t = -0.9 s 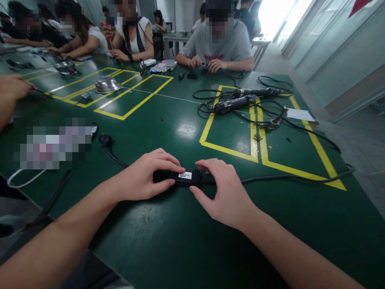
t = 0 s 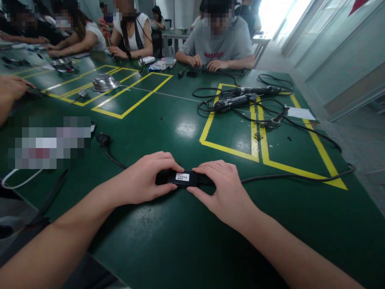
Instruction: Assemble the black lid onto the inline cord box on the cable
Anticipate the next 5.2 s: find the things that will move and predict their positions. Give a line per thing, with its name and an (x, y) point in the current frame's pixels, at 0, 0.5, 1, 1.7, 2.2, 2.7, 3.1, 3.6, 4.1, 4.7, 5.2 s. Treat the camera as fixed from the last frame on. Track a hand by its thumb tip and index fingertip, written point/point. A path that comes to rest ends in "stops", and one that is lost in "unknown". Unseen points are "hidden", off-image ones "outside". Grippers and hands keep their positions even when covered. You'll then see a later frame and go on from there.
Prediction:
black plastic lid with white label: (183, 178) (175, 158) (176, 158) (176, 158) (176, 158) (182, 159) (183, 175) (185, 174) (177, 160) stops
left hand: (176, 184)/(184, 176) (171, 163)/(169, 157) (169, 179)/(166, 182) (166, 176)/(168, 182) (169, 160)/(173, 151) (174, 165)/(178, 156) (177, 181)/(183, 172) (178, 177)/(182, 170) (171, 166)/(169, 165) (170, 175)/(169, 177) (165, 174)/(166, 178)
right hand: (190, 185)/(190, 174) (198, 182)/(197, 179) (198, 183)/(196, 184) (202, 180)/(200, 187) (202, 177)/(197, 180) (202, 181)/(197, 166) (194, 182)/(192, 172) (195, 182)/(193, 170) (200, 180)/(197, 178) (202, 178)/(195, 179) (205, 178)/(203, 185)

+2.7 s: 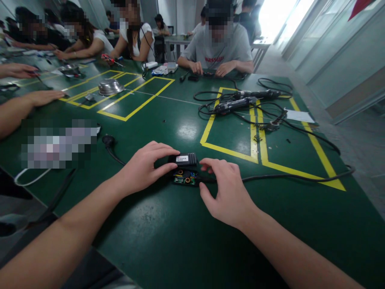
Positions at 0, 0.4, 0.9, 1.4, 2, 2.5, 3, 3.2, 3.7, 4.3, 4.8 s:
black plastic lid with white label: (183, 160) (184, 176) (187, 175) (178, 161) (178, 161) (178, 161) (179, 161) (176, 158) (185, 177) (175, 156) (178, 160)
left hand: (176, 165)/(180, 157) (178, 181)/(184, 172) (180, 177)/(183, 171) (173, 166)/(170, 165) (172, 175)/(170, 177) (167, 174)/(168, 178) (169, 166)/(179, 165) (173, 163)/(178, 160) (179, 183)/(188, 177) (173, 163)/(170, 157) (170, 177)/(167, 179)
right hand: (203, 181)/(198, 167) (195, 183)/(193, 172) (196, 182)/(194, 170) (201, 181)/(198, 179) (202, 179)/(196, 179) (205, 178)/(203, 185) (206, 179)/(203, 182) (206, 183)/(204, 177) (196, 183)/(194, 174) (201, 181)/(200, 180) (200, 181)/(198, 182)

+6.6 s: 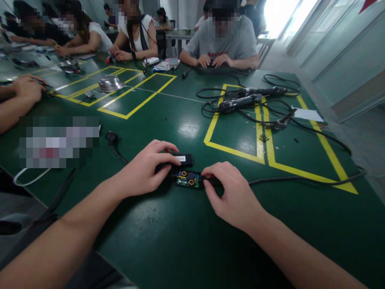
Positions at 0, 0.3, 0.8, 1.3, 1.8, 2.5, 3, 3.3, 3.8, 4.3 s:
black plastic lid with white label: (182, 160) (179, 159) (187, 176) (187, 176) (188, 177) (188, 177) (189, 176) (184, 161) (177, 155) (179, 155)
left hand: (170, 166)/(180, 168) (174, 164)/(179, 155) (179, 181)/(188, 172) (180, 180)/(189, 170) (181, 182)/(190, 172) (180, 183)/(189, 171) (179, 182)/(188, 170) (176, 167)/(181, 157) (171, 160)/(173, 154) (175, 174)/(177, 173)
right hand: (208, 180)/(202, 180) (208, 181)/(201, 172) (200, 186)/(197, 170) (200, 185)/(197, 174) (201, 186)/(198, 176) (201, 186)/(198, 175) (201, 186)/(199, 171) (202, 185)/(200, 165) (203, 183)/(202, 176) (204, 183)/(203, 179)

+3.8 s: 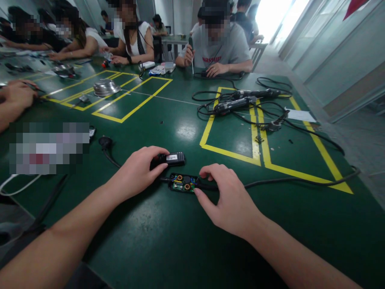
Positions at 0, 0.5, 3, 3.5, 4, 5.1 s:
black plastic lid with white label: (173, 159) (174, 159) (174, 159) (174, 159) (180, 167) (185, 183)
left hand: (167, 164)/(169, 157) (171, 179)/(173, 177) (169, 175)/(169, 180) (170, 164)/(174, 155) (174, 173)/(182, 160) (178, 188)/(189, 179)

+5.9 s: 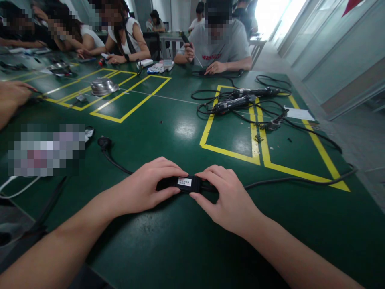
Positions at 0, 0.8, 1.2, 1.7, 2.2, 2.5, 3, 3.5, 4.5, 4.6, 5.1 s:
black plastic lid with white label: (185, 184) (183, 172) (176, 162) (177, 161) (177, 161) (177, 161) (184, 175) (185, 182) (178, 163) stops
left hand: (180, 188)/(190, 179) (176, 175)/(183, 165) (170, 167)/(172, 163) (171, 181)/(169, 183) (166, 180)/(168, 184) (169, 171)/(176, 169) (174, 180)/(182, 166) (176, 189)/(185, 177) (171, 183)/(168, 184) stops
right hand: (194, 191)/(193, 180) (200, 186)/(198, 181) (199, 184)/(194, 181) (199, 185)/(194, 185) (206, 181)/(204, 189) (205, 183)/(202, 188) (202, 188)/(198, 172) (196, 189)/(194, 178) (200, 186)/(197, 185) stops

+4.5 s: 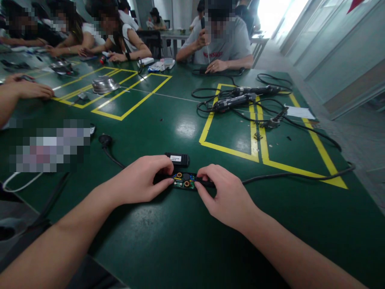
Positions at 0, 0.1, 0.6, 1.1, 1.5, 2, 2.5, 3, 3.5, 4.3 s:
black plastic lid with white label: (177, 160) (177, 160) (177, 160) (177, 160) (177, 160) (184, 177) (183, 181) stops
left hand: (171, 179)/(167, 180) (171, 179)/(167, 180) (171, 179)/(167, 181) (168, 179)/(167, 183) (171, 166)/(177, 160) (175, 183)/(185, 172) (175, 186)/(184, 177) stops
right hand: (199, 182)/(196, 182) (199, 183)/(196, 182) (199, 183)/(197, 182) (203, 183)/(198, 184) (203, 182)/(199, 183) (200, 186)/(196, 168) (191, 188)/(190, 177) stops

